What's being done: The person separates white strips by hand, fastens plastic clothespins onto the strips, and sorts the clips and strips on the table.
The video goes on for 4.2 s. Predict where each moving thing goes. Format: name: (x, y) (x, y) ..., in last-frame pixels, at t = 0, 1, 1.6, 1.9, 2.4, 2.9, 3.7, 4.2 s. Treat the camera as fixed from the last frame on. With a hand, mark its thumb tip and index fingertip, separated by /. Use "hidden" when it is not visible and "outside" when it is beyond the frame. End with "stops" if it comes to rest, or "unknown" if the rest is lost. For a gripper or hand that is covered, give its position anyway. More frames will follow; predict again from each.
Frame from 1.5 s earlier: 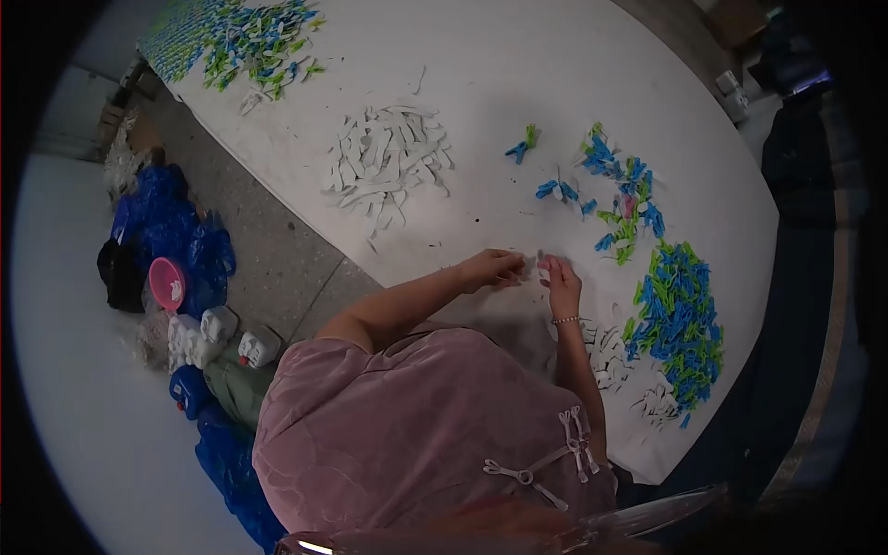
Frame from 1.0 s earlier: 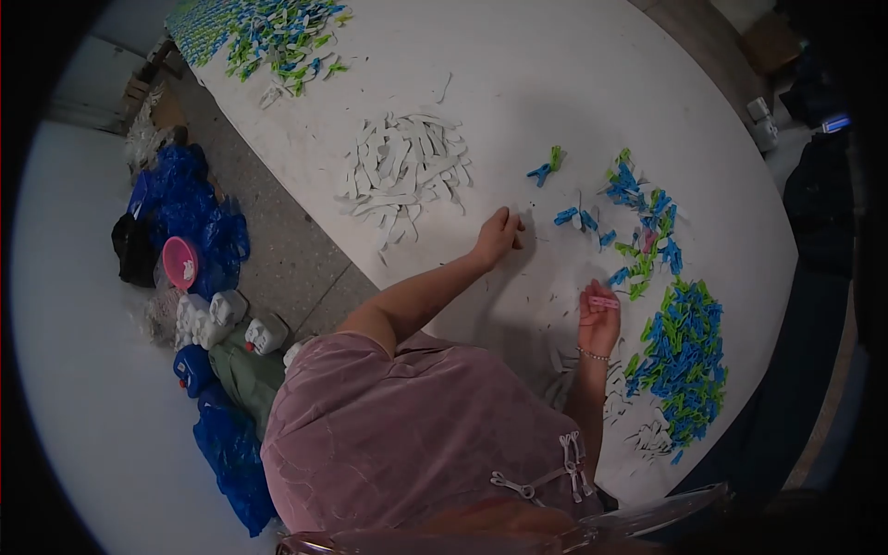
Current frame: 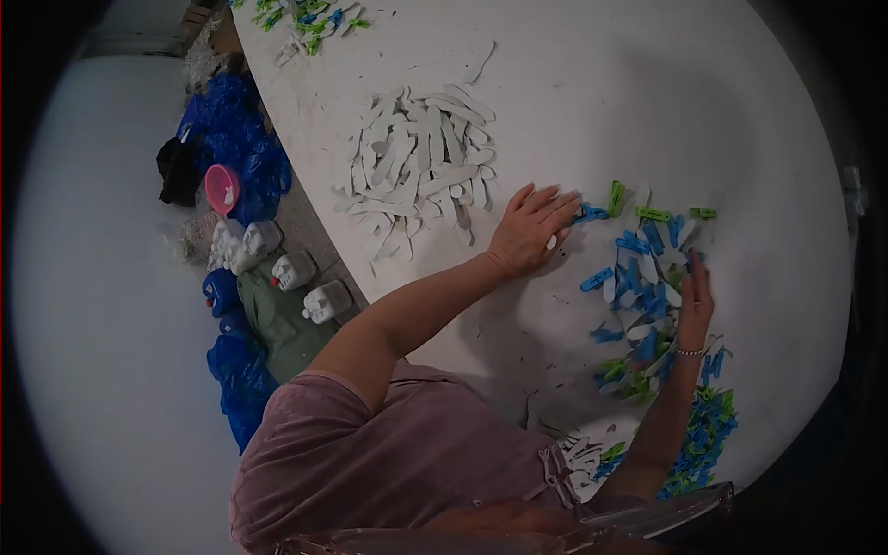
white strip: (551, 243) (552, 242) (553, 243) (552, 244) (554, 243) (558, 243) (558, 245) (529, 229)
white strip: hidden hidden hidden hidden (421, 134) (413, 143) (445, 158) (620, 340)
left hand: (565, 230)/(575, 202) (555, 233)/(567, 204) (556, 236)/(569, 204) (556, 234)/(567, 203) (552, 228)/(564, 201) (553, 230)/(565, 207) (556, 229)/(568, 204) (538, 224)/(546, 199)
right hand: (688, 276)/(690, 254) (707, 298)/(705, 302) (733, 456)/(730, 455) (595, 264)/(596, 257) (419, 155)/(435, 154) (416, 168)/(423, 168) (448, 176)/(454, 179) (603, 356)/(605, 359)

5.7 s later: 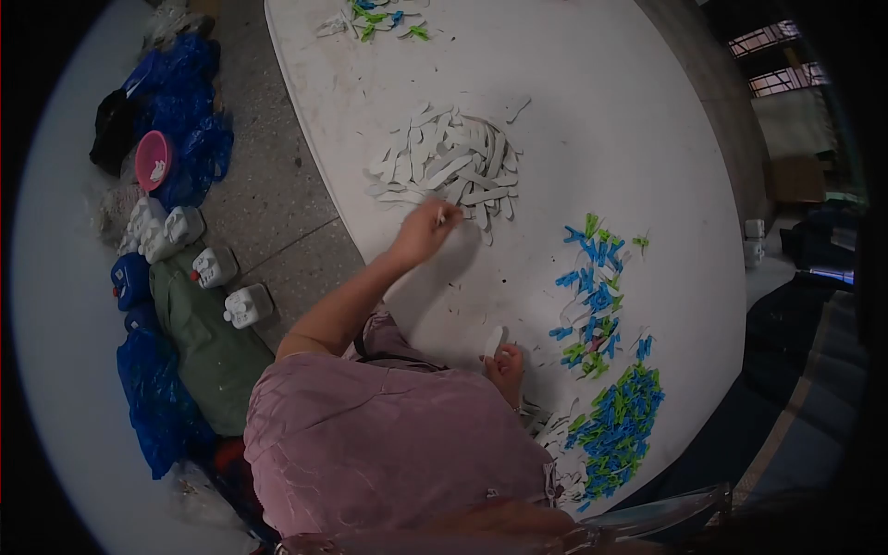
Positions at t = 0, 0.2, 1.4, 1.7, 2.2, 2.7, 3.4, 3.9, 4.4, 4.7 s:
white strip: (443, 216) (435, 217) (390, 221) (474, 317) (470, 325) (430, 255) (436, 325) (480, 392) (522, 452) (523, 462)
white strip: (494, 341) (488, 331) (490, 331) (489, 331) (471, 358) (477, 348) (486, 359) (538, 455) hidden hidden
left hand: (458, 221)/(455, 214) (424, 155)/(411, 133) (399, 220)/(393, 205) (472, 334)/(475, 319) (479, 341)/(471, 339) (425, 261)/(430, 231) (440, 332)/(450, 316) (466, 363)/(465, 356) (536, 447)/(546, 430) (532, 461)/(547, 448)
right hand: (489, 355)/(493, 353) (486, 348)/(488, 345) (488, 346)/(489, 346) (488, 346)/(488, 347) (472, 367)/(471, 371) (472, 368)/(473, 371) (475, 376)/(475, 377) (524, 459)/(519, 459) (563, 473)/(560, 468) (516, 473)/(510, 468)

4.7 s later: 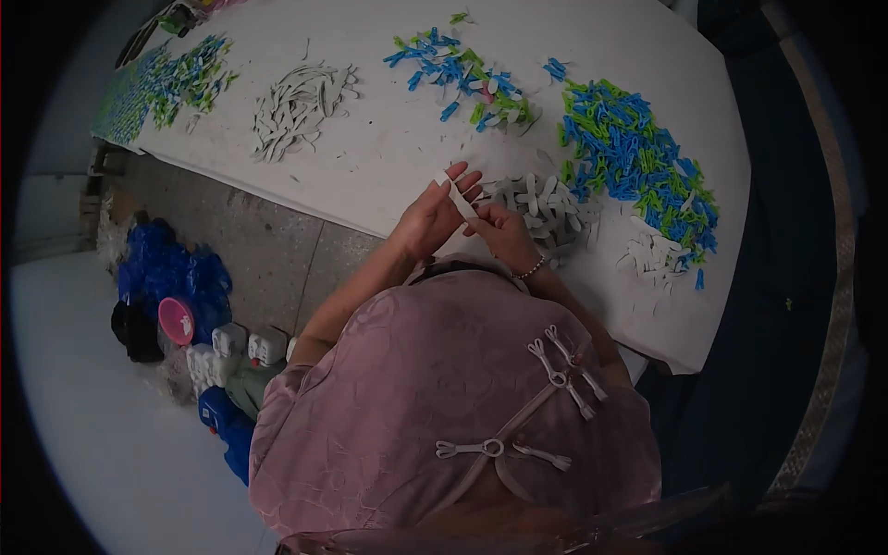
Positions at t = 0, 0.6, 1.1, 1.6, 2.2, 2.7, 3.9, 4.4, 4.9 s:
white strip: (458, 198) (467, 212) (464, 209) (449, 178) hidden hidden hidden hidden hidden
pink clothespin: (484, 96) (484, 96) (484, 96) (484, 96) (484, 96) (484, 96) hidden (463, 103) (452, 112)
blue clothespin: hidden hidden hidden hidden hidden hidden hidden (484, 126) (465, 142)
green clothespin: hidden hidden hidden hidden hidden hidden hidden (458, 138) (442, 161)
white strip: hidden hidden hidden hidden hidden hidden hidden (474, 110) (455, 122)
left hand: (442, 178)/(465, 165) (453, 200)/(469, 187) (449, 196)/(465, 182) (434, 180)/(444, 179) (424, 126)/(424, 119) (431, 118)/(432, 97) (415, 129)/(411, 108) (437, 111)/(438, 101) (449, 133)/(451, 132)
right hand: (473, 221)/(469, 224) (504, 227)/(491, 239) (494, 234)/(487, 233) (485, 184)/(480, 184) (642, 245)/(640, 249) (429, 188)/(430, 177) (485, 109)/(484, 95) (484, 110)/(481, 101) (470, 120)/(471, 116)

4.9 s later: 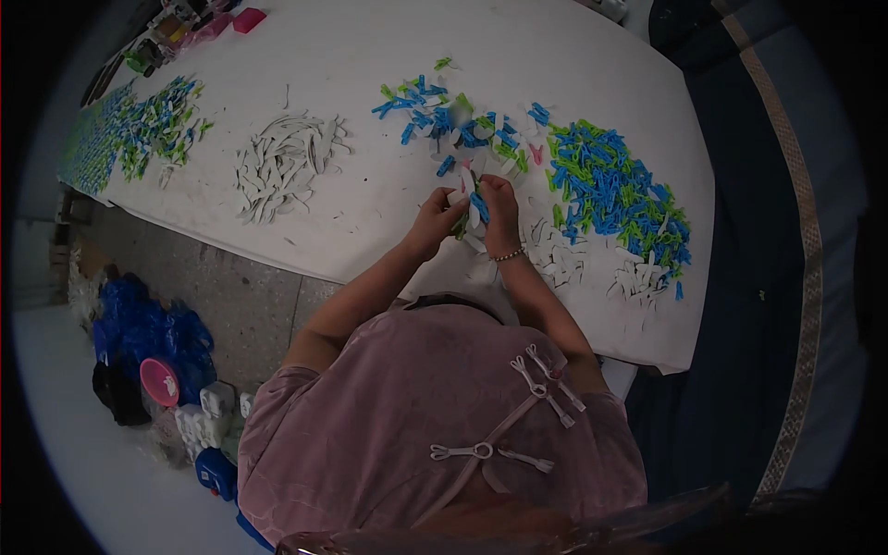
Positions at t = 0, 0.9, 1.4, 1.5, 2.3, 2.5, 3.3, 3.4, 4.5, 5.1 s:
pink clothespin: (462, 175) (451, 190) (432, 191) (432, 192) (488, 202) (492, 218) hidden hidden (619, 173) (619, 173)
blue clothespin: (480, 207) (475, 228) (514, 210) (536, 209) (505, 218) (501, 250) hidden hidden hidden hidden
green clothespin: (459, 226) (462, 244) (448, 246) (438, 252) (427, 282) (431, 236) hidden hidden hidden hidden
green clothespin: hidden (477, 214) (516, 202) (530, 202) (499, 226) (495, 251) hidden hidden hidden hidden
white strip: (469, 187) (472, 194) (450, 198) (449, 199) (473, 248) (422, 181) (440, 190) (453, 199) (455, 228) (421, 236)
white strip: hidden hidden hidden hidden (451, 285) (430, 213) (442, 234) (451, 241) (434, 277) (413, 278)
white strip: hidden hidden hidden hidden hidden hidden (429, 198) (440, 204) (435, 227) (404, 233)
left hand: (467, 200)/(464, 196) (466, 211)/(473, 215) (458, 214)/(461, 218) (447, 214)/(451, 215) (467, 259)/(465, 260) (427, 191)/(433, 192) (443, 214)/(444, 218) (455, 224)/(455, 227) (442, 255)/(450, 264) (417, 257)/(428, 261)
right hand: (484, 185)/(483, 179) (484, 220)/(488, 207) (523, 194)/(521, 202) (544, 189)/(529, 196) (503, 198)/(494, 196) (495, 223)/(491, 222) (553, 188)/(555, 180) (514, 197)/(508, 190) (451, 236)/(444, 236) (437, 213)/(427, 234)

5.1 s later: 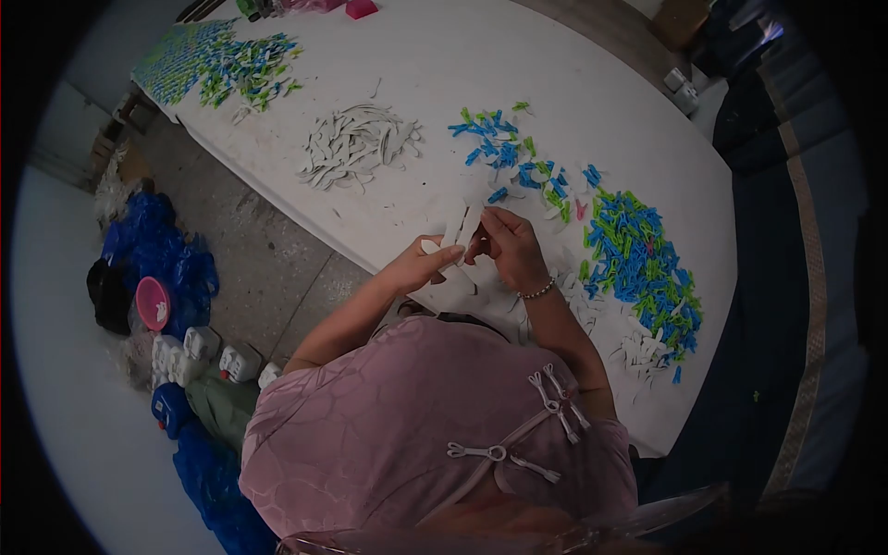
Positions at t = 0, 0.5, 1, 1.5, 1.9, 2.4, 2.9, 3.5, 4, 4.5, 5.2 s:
white strip: (469, 229) (435, 236) (443, 258) (479, 259) (479, 215) (502, 249) (495, 248) (489, 253) (484, 258) (504, 234) (533, 251)
white strip: (448, 266) (430, 278) (420, 272) (417, 262) (427, 247) (450, 237) (432, 201) (434, 219) (432, 217) (456, 233) (450, 240)
white strip: (454, 225) (421, 242) (408, 236) (415, 226) (432, 212) (461, 206) (461, 214) (461, 224) (472, 224) (470, 255) (478, 252)
white strip: hidden hidden hidden hidden (455, 224) (470, 251) (471, 232) (465, 224) (460, 217) (469, 240) (526, 234)
left hand: (459, 248)/(466, 257) (432, 257)/(443, 264) (417, 251)/(426, 258) (423, 246)/(429, 254) (435, 232)/(443, 241) (461, 220)/(469, 235) (431, 205)/(445, 227) (449, 233)/(463, 234) (451, 229)/(464, 228) (466, 254)/(476, 254) (456, 266)/(469, 262)
right hand: (490, 211)/(476, 227) (446, 227)/(435, 229) (443, 247)/(442, 250) (457, 230)/(457, 226) (479, 212)/(476, 207) (494, 225)/(491, 228) (476, 243)/(477, 247) (473, 240)/(468, 243) (468, 251)/(464, 256) (481, 230)/(485, 232) (547, 217)/(545, 220)

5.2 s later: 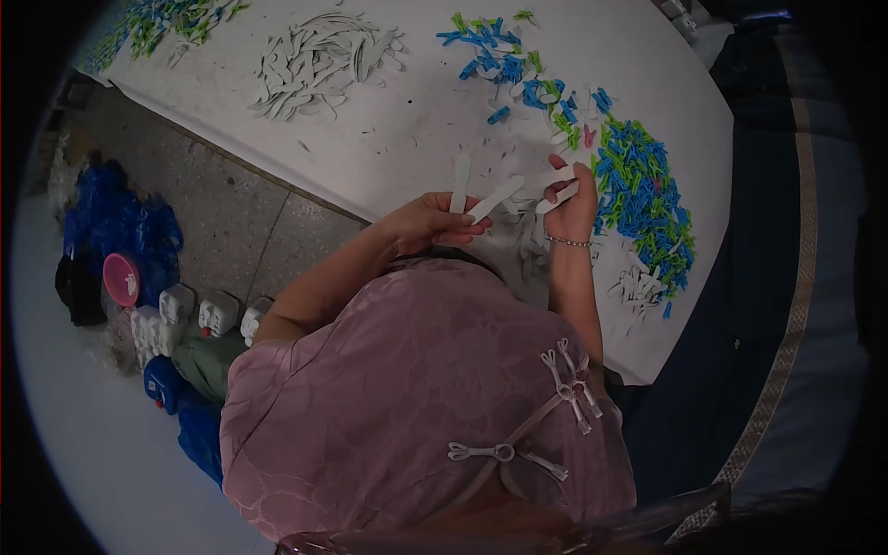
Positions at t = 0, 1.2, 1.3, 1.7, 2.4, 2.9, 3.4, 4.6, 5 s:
white strip: (558, 198) (554, 203) (554, 203) (547, 207) (533, 206) (531, 214) hidden hidden hidden
white strip: (459, 183) (448, 165) (446, 165) (439, 156) (447, 163) (417, 151) (369, 91) hidden hidden
white strip: (551, 178) (536, 239) (536, 241) (534, 246) (519, 246) hidden hidden hidden hidden
white strip with blue and green clothespins: hidden hidden hidden hidden hidden hidden hidden (535, 128) (517, 139)
left hand: (469, 217)/(483, 208) (457, 194)/(474, 183) (456, 192)/(472, 183) (453, 181)/(467, 180) (463, 189)/(475, 189) (440, 163)/(449, 169) (376, 102)/(375, 101) (542, 128)/(540, 133) (537, 114)/(541, 117)
right hand: (578, 162)/(574, 164) (534, 187)/(522, 194) (532, 189)/(520, 197) (525, 196)/(516, 203) (507, 198)/(505, 202) (509, 205)/(510, 220) (650, 271)/(660, 269) (526, 141)/(544, 124) (502, 165)/(513, 153)

